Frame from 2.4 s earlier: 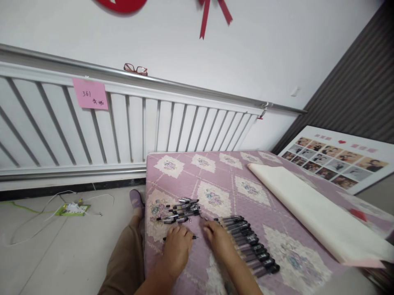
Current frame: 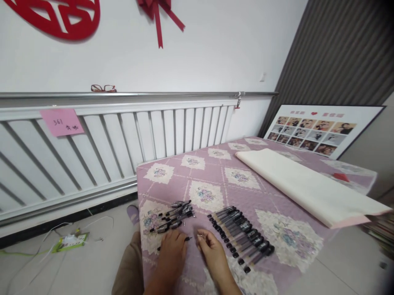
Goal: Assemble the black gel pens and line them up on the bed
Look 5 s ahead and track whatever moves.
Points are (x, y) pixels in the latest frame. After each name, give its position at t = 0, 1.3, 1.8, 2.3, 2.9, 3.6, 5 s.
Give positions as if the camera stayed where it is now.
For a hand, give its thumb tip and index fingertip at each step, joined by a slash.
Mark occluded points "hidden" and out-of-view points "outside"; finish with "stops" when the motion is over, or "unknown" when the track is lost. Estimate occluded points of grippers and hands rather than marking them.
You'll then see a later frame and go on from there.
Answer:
silver pen tip cone: (200, 236) (194, 242) stops
right hand: (197, 235)/(196, 233) (194, 243)/(191, 241) (191, 245)/(190, 244) (191, 244)/(191, 244) (191, 243)/(191, 244) (190, 245)/(191, 245) (193, 240)/(194, 245)

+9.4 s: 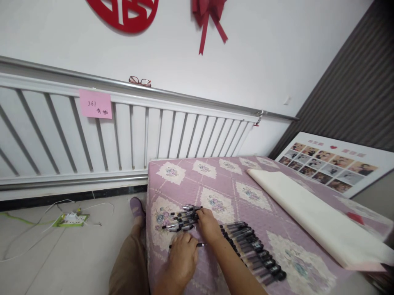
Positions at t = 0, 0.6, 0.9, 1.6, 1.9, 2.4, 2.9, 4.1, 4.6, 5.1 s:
black gel pen barrel: (187, 246) (186, 245) (185, 245) (189, 246) (189, 245) (196, 249) (201, 254) (216, 256) (237, 226) (233, 226)
clear and black pen cap: (197, 215) (213, 240) (220, 253) (218, 256) (218, 256) (215, 257) (214, 259) hidden hidden hidden
left hand: (194, 246)/(198, 247) (195, 245)/(198, 245) (194, 246)/(198, 245) (193, 248)/(200, 247) (195, 248)/(201, 248) (199, 252)/(202, 243) (201, 255)/(201, 257) (201, 259)/(205, 249) (200, 255)/(206, 253) (198, 253)/(204, 253)
right hand: (201, 218)/(195, 215) (215, 238)/(212, 236) (215, 251)/(214, 247) (215, 254)/(212, 249) (215, 256)/(211, 251) (212, 256)/(209, 252) (212, 258)/(207, 254) (224, 258)/(220, 258) (259, 246)/(249, 241) (255, 243)/(244, 237)

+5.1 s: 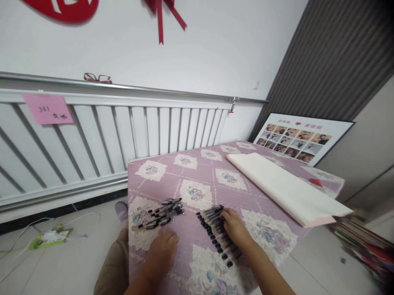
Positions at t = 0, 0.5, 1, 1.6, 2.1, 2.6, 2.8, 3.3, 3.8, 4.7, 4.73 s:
black gel pen barrel: (153, 223) (153, 223) (152, 220) (155, 219) (161, 236) (154, 236) (154, 237) (156, 239) (158, 240) stops
silver pen tip cone: (173, 220) (173, 220) (173, 220) (173, 220) (173, 220) (173, 218) (175, 223) (182, 236) (179, 239) stops
left hand: (172, 242)/(179, 241) (159, 228)/(163, 222) (151, 224)/(152, 214) (160, 229)/(166, 216) (168, 232)/(172, 232) (160, 233)/(167, 223) (162, 233)/(168, 226) (166, 237)/(172, 235) (168, 240)/(175, 239) stops
right hand: (228, 221)/(219, 218) (177, 223)/(171, 219) (166, 214)/(162, 212) (172, 219)/(167, 219) (181, 226)/(178, 224) (174, 220)/(172, 219) (177, 220)/(175, 220) (181, 237)/(179, 234) (178, 240)/(176, 238) (178, 243)/(176, 243) (178, 243)/(176, 243)

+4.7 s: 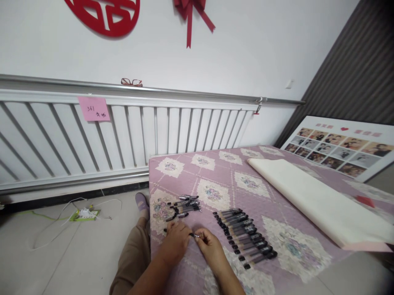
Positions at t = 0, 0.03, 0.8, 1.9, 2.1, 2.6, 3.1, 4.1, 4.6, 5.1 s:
right hand: (196, 237)/(194, 237) (196, 237)/(194, 237) (194, 235)/(193, 239) (200, 230)/(200, 237) stops

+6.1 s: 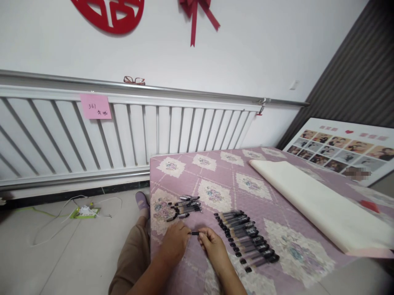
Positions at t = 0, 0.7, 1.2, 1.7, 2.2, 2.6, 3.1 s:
black gel pen barrel: (187, 233) (179, 226) (178, 225) (180, 227) (184, 232) (190, 233) (192, 236)
silver pen tip cone: (201, 234) (191, 221) (189, 218) (194, 227) hidden hidden hidden
clear and black pen cap: hidden hidden (186, 209) (207, 233) (204, 238) stops
left hand: (188, 232)/(191, 234) (183, 227)/(187, 224) (180, 224)/(185, 220) (184, 228)/(190, 226) (188, 233)/(194, 232) (188, 235)/(193, 226) (190, 236)/(192, 240)
right hand: (199, 232)/(198, 233) (196, 219)/(194, 219) (188, 220)/(182, 218) (208, 236)/(207, 234) stops

